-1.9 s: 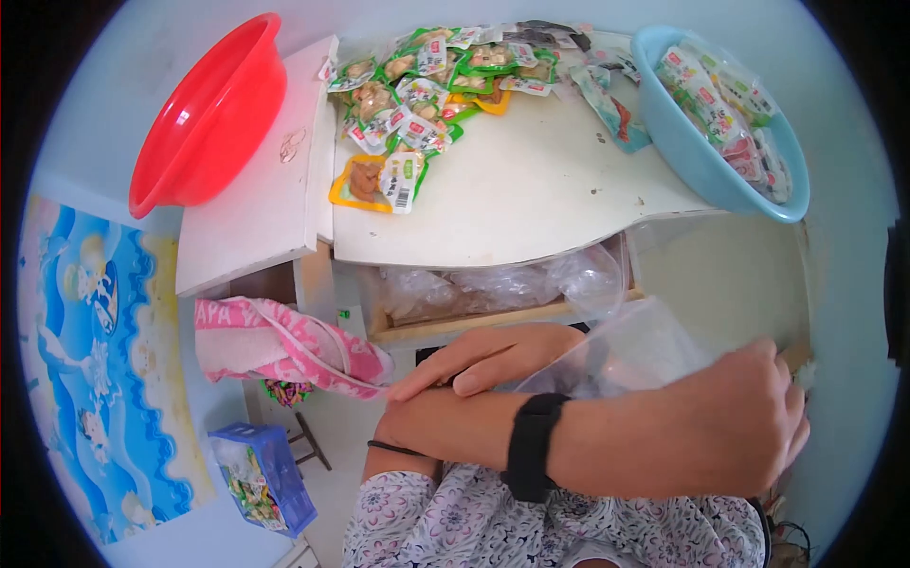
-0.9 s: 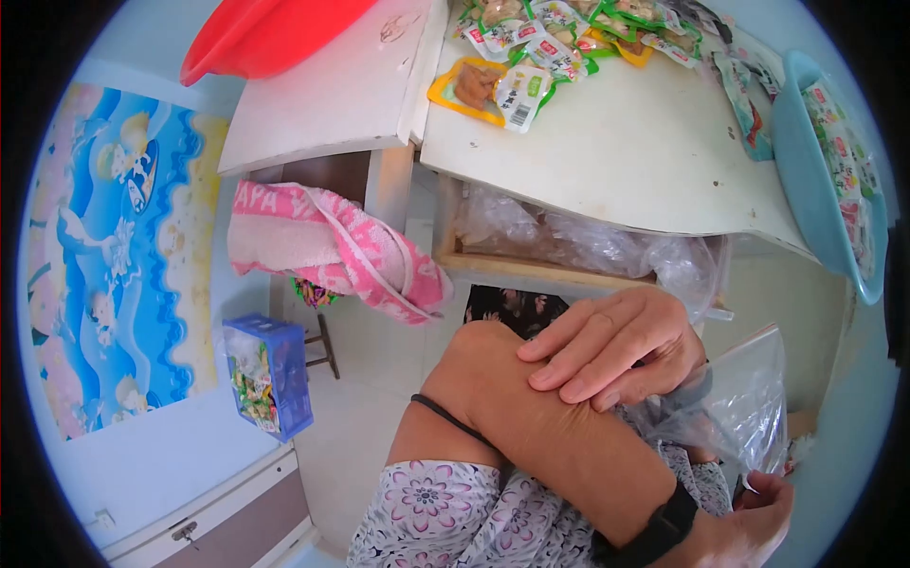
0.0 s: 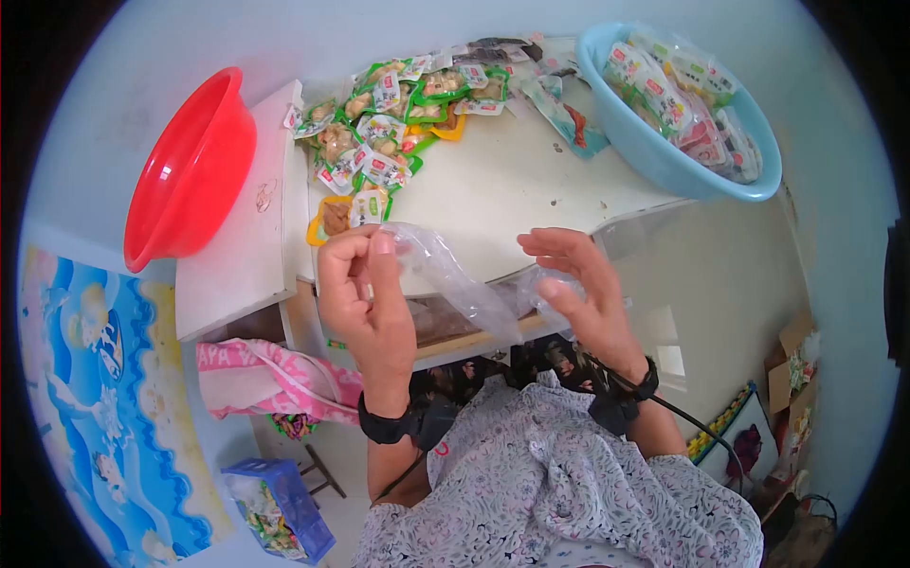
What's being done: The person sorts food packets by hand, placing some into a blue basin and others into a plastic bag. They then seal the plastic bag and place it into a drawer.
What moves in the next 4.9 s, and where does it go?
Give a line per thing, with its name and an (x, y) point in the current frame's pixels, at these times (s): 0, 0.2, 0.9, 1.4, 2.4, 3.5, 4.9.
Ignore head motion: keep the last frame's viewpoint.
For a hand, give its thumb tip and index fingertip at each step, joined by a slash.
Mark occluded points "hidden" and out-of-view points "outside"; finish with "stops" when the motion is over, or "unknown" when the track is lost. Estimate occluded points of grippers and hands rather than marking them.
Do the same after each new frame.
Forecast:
clear plastic zip bag: (452, 281) (454, 302) (483, 308) (437, 320) (430, 223) (459, 223) (459, 223)
left hand: (382, 242)/(378, 251) (357, 258)/(354, 265) (344, 275)/(342, 267) (354, 281)/(353, 268) (508, 231)/(501, 197) (363, 244)/(347, 219) (423, 189)/(373, 133)
right hand: (542, 283)/(535, 244) (516, 324)/(511, 296) (564, 206)/(574, 172) (507, 380)/(466, 311) (516, 203)/(525, 217) (554, 192)/(569, 205) (535, 203)/(552, 213)

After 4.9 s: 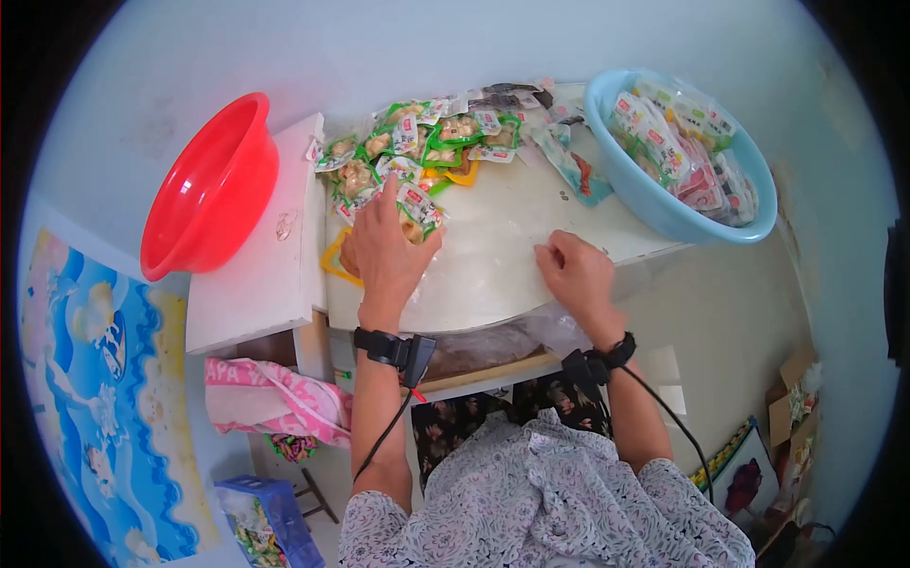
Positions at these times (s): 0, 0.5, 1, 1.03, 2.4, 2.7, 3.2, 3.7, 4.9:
clear plastic zip bag: (481, 263) (481, 263) (481, 263) (481, 263) (470, 278) (467, 278) (478, 276) (487, 279) (466, 261)
green-edged snack packet: (415, 213) (497, 233) (560, 234) (562, 235) (606, 258) (619, 246) (582, 256) (536, 276) (457, 281)
left hand: (437, 232)/(393, 175) (495, 256)/(478, 171) (515, 288)/(515, 257) (526, 294)/(528, 269) (532, 276)/(525, 279) (526, 274)/(523, 279) (537, 273)/(533, 276) (507, 258)/(498, 235) (387, 194)/(383, 169)
right hand: (541, 250)/(556, 259) (519, 243)/(536, 235) (583, 238)/(574, 244) (586, 240)/(576, 244) (612, 270)/(608, 276) (620, 264)/(614, 272) (595, 261)/(586, 272) (562, 279)/(566, 277) (532, 277)/(532, 270)

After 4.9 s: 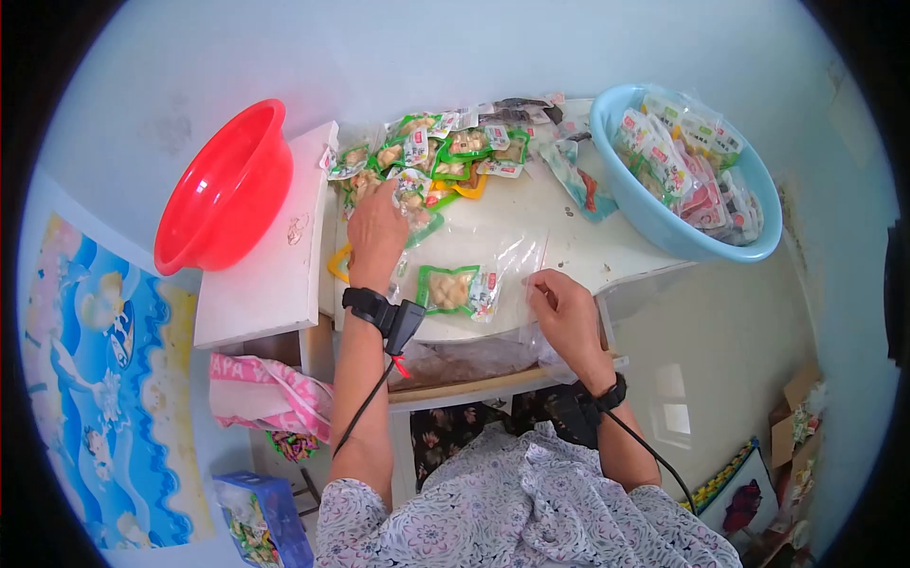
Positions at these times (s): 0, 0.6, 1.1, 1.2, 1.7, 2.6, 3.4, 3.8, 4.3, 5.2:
green-edged snack packet: (414, 206) (433, 219) (436, 233) (433, 221) (419, 161) (627, 250) (598, 271) (559, 279) (519, 263) (486, 266)
left hand: (396, 205)/(393, 180) (425, 230)/(406, 168) (418, 246)/(435, 218) (414, 235)/(420, 212) (421, 185)/(404, 165) (547, 271)/(515, 248) (535, 283)/(531, 279) (542, 284)/(543, 278) (560, 290)/(564, 278) (528, 307)/(534, 290)
right hand: (532, 291)/(533, 284) (534, 293)/(533, 283) (534, 293)/(535, 286) (535, 293)/(535, 286) (541, 286)/(540, 283) (649, 278)/(639, 268) (629, 282)/(613, 277) (594, 278)/(580, 281) (557, 266)/(547, 265) (524, 263)/(529, 271)

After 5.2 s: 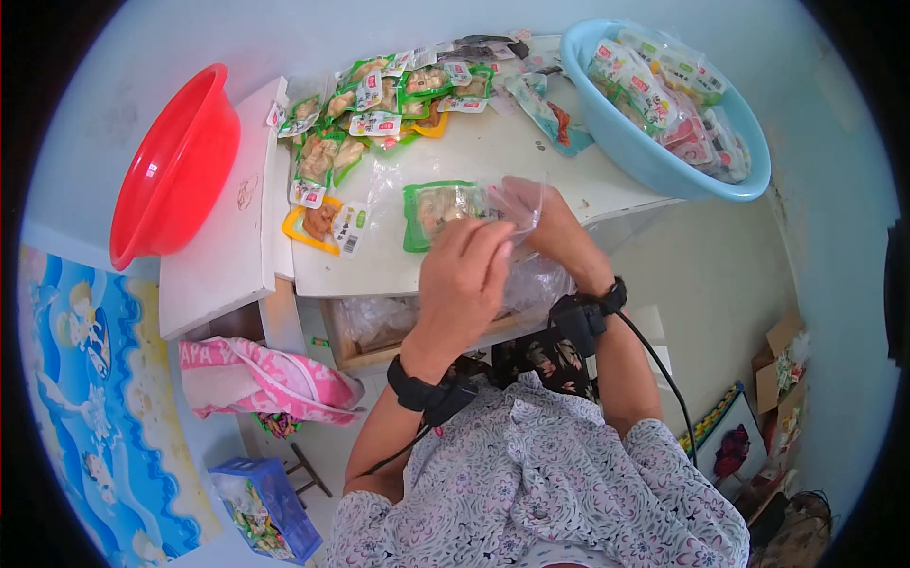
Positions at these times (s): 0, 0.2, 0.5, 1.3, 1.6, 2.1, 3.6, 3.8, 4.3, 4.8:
green-edged snack packet: (427, 236) (427, 236) (427, 236) (449, 260) (446, 253) (428, 242) (428, 242) (428, 242) (428, 242) hidden
green-edged snack packet: (452, 207) (451, 209) (445, 199) (441, 190) stops
green-edged snack packet: (313, 168) (313, 168) (313, 168) (313, 168) (313, 168) (314, 160) (578, 250) (570, 256) (516, 247) (420, 240)
left hand: (502, 247)/(508, 228) (463, 260)/(456, 235) (439, 253)/(428, 224) (455, 216)/(432, 206) (448, 210)/(428, 197) (333, 185)/(307, 153) (514, 277)/(491, 236) (488, 267)/(470, 239) (493, 267)/(495, 254) (485, 269)/(484, 252)
right hand: (494, 200)/(501, 209) (488, 199)/(502, 212) (485, 199)/(490, 203) (475, 265)/(482, 242) (481, 270)/(481, 249) (526, 263)/(526, 254) (616, 255)/(613, 256) (604, 262)/(602, 267) (541, 244)/(545, 253) (472, 254)/(458, 246)

